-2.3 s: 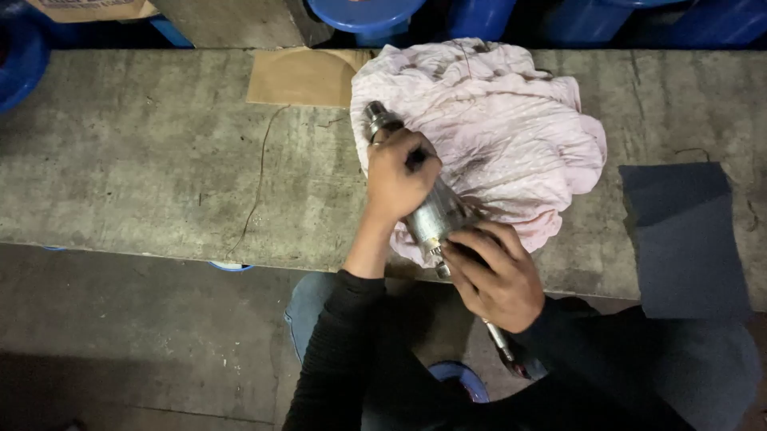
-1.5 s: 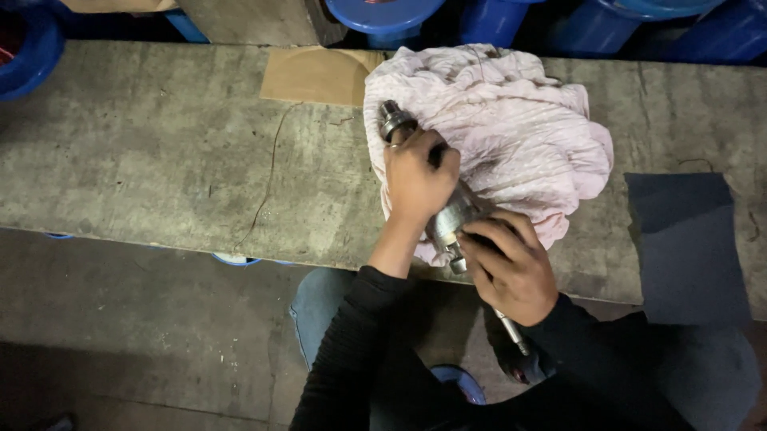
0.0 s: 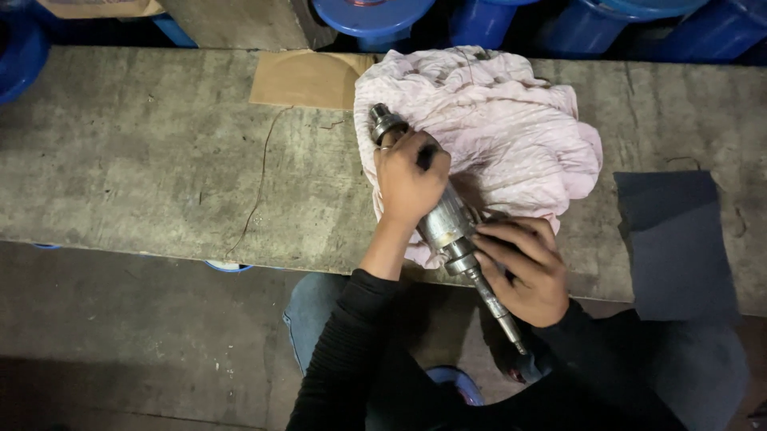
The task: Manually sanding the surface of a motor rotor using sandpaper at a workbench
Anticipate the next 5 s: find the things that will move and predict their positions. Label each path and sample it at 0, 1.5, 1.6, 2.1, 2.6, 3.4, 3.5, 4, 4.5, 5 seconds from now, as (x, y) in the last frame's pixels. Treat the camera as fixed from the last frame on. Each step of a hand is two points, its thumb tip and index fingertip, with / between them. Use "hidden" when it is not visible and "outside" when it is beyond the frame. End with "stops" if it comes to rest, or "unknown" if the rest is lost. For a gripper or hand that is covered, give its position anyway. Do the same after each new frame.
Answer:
metal motor rotor with shaft: (445, 224) (448, 220) (447, 222) (446, 222) (448, 221) (448, 222) (449, 223) (448, 225) (450, 189) (450, 189)
small folded gray sandpaper: (499, 255) (491, 238) (486, 231) (485, 234) (486, 238) (486, 240) (484, 234) (505, 253) (538, 236) (527, 240)
left hand: (440, 154)/(436, 155) (455, 163)/(455, 161) (455, 163)/(455, 161) (454, 165)/(454, 165) (455, 163)/(455, 165) (455, 164)/(453, 164) (455, 163)/(455, 163) (452, 163)/(453, 165) (522, 235)/(517, 203) (503, 219)/(507, 215)
right hand: (477, 250)/(471, 239) (471, 246)/(461, 237) (465, 244)/(457, 235) (463, 250)/(455, 240) (474, 251)/(459, 240) (468, 251)/(457, 242) (462, 246)/(452, 237) (479, 247)/(468, 237) (561, 215)/(551, 212) (524, 230)/(527, 223)

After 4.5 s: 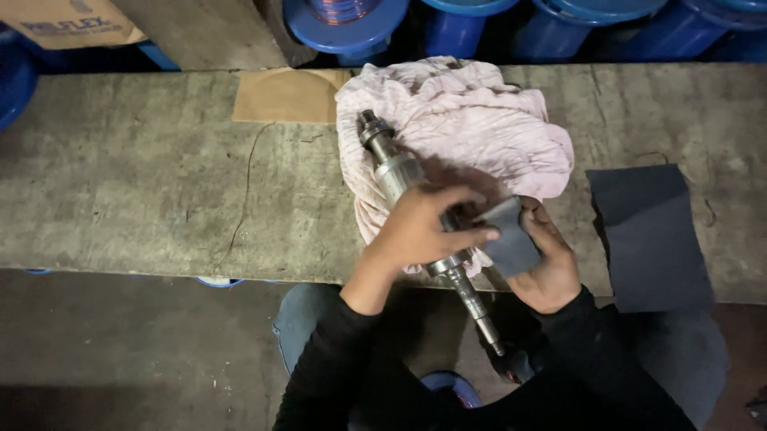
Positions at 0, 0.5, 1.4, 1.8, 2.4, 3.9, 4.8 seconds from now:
small folded gray sandpaper: (508, 237) (497, 241) (493, 231) (512, 232) (516, 249) (533, 250) (533, 268)
left hand: (490, 237)/(484, 206) (472, 222)/(477, 218) (492, 210)/(497, 188) (489, 227)/(516, 191) (494, 254)/(524, 229) (514, 251)/(508, 232) (514, 240)/(520, 249)
right hand: (530, 216)/(520, 213) (495, 231)/(497, 224) (512, 224)/(525, 218) (525, 222)/(525, 221) (544, 247)/(533, 252) (530, 235)/(538, 232) (538, 255)/(542, 250)

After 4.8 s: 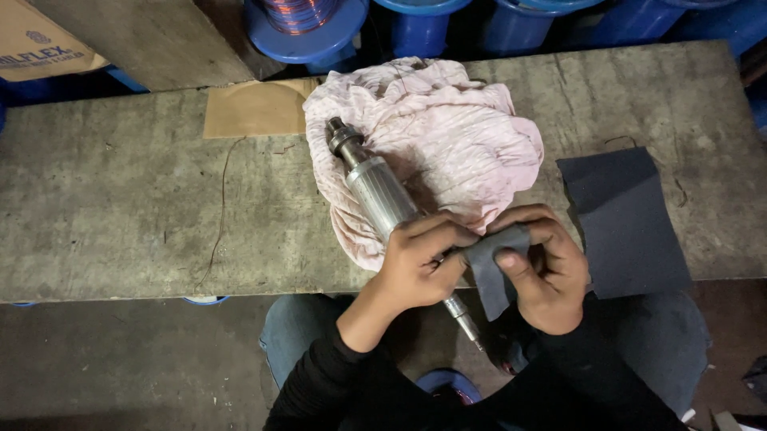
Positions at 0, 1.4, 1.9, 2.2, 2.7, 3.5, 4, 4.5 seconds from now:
small folded gray sandpaper: (494, 265) (494, 276) (497, 251) (493, 252) (497, 272) (498, 258) (497, 261) (512, 274)
left hand: (472, 239)/(478, 247) (473, 267)/(480, 260) (474, 245)/(467, 231) (463, 224)/(469, 217) (457, 231)/(468, 222) (457, 267)/(486, 231) (485, 251)/(484, 240) (508, 250)/(492, 262)
right hand: (498, 252)/(503, 246) (497, 271)/(481, 260) (488, 249)/(486, 239) (478, 248)/(480, 239) (511, 282)/(522, 249) (503, 259)/(523, 231) (503, 260)/(512, 228) (513, 228)/(514, 244)

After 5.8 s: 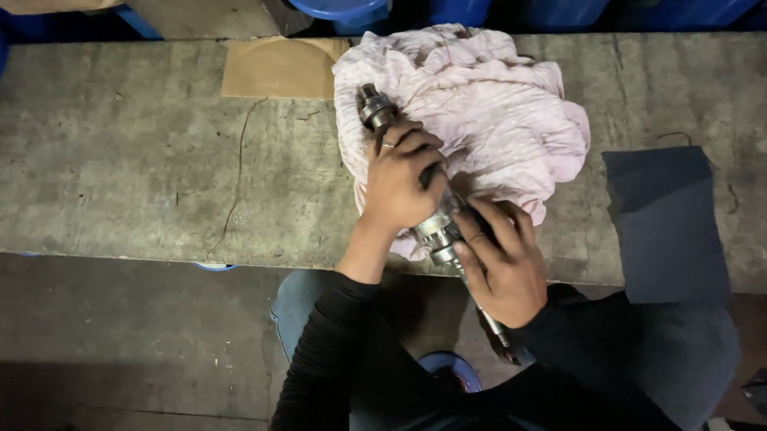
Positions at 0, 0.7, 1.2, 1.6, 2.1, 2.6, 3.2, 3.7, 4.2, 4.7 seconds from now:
left hand: (445, 168)/(442, 168) (453, 159)/(447, 157) (452, 162)/(447, 162) (451, 163)/(447, 163) (455, 161)/(449, 162) (457, 162)/(451, 162) (453, 155)/(447, 161) stops
right hand: (464, 240)/(454, 214) (454, 237)/(454, 223) (458, 233)/(454, 220) (468, 233)/(458, 218) (462, 227)/(460, 217) (459, 224)/(456, 216) (462, 223)/(458, 216) (444, 234)/(439, 228) (455, 230)/(448, 224) (459, 228)/(452, 219)

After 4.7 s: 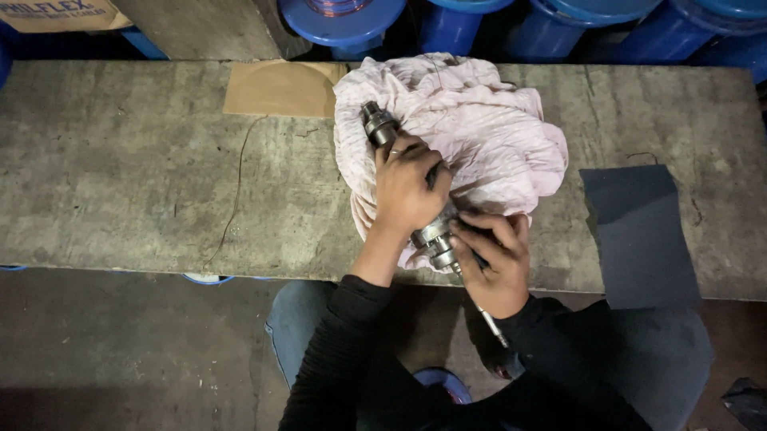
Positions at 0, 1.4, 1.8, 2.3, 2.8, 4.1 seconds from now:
small folded gray sandpaper: (475, 243) (476, 242) (478, 240) (489, 233) (467, 251) (471, 254)
left hand: (445, 168)/(437, 175) (443, 176)/(437, 175) (446, 176)/(439, 175) (443, 174)/(437, 173) (429, 169)/(421, 171) (420, 165)/(415, 170)
right hand: (453, 235)/(447, 226) (453, 229)/(448, 224) (454, 229)/(450, 226) (469, 215)/(460, 213) (443, 246)/(438, 235) (445, 244)/(441, 236)

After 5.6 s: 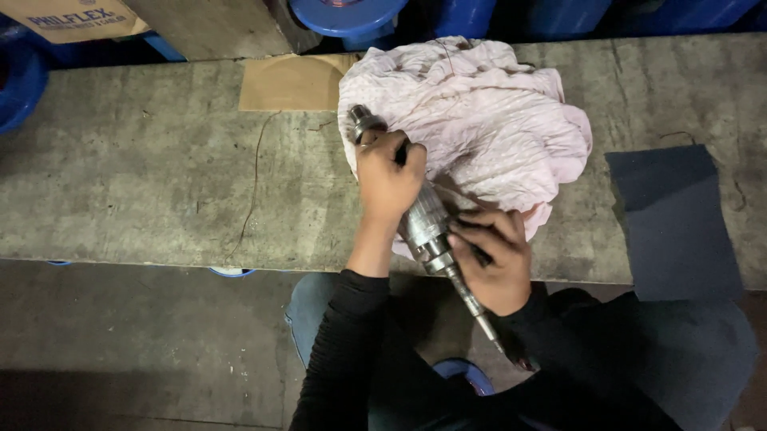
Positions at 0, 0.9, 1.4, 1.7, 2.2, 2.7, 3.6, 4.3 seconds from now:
metal motor rotor with shaft: (425, 221) (425, 220) (441, 209) stops
small folded gray sandpaper: (476, 247) (471, 249) (470, 251) (481, 243) (476, 240) (486, 241) (494, 239) (480, 242)
left hand: (412, 146)/(405, 162) (427, 159)/(416, 161) (448, 152)/(438, 160) (452, 163)/(447, 164) stops
right hand: (453, 232)/(452, 229) (445, 236)/(445, 233) (448, 238)/(444, 236) (458, 227)/(457, 224) (456, 229)/(450, 226) (464, 235)/(461, 228) (474, 221)/(469, 224) (459, 228)/(457, 225)

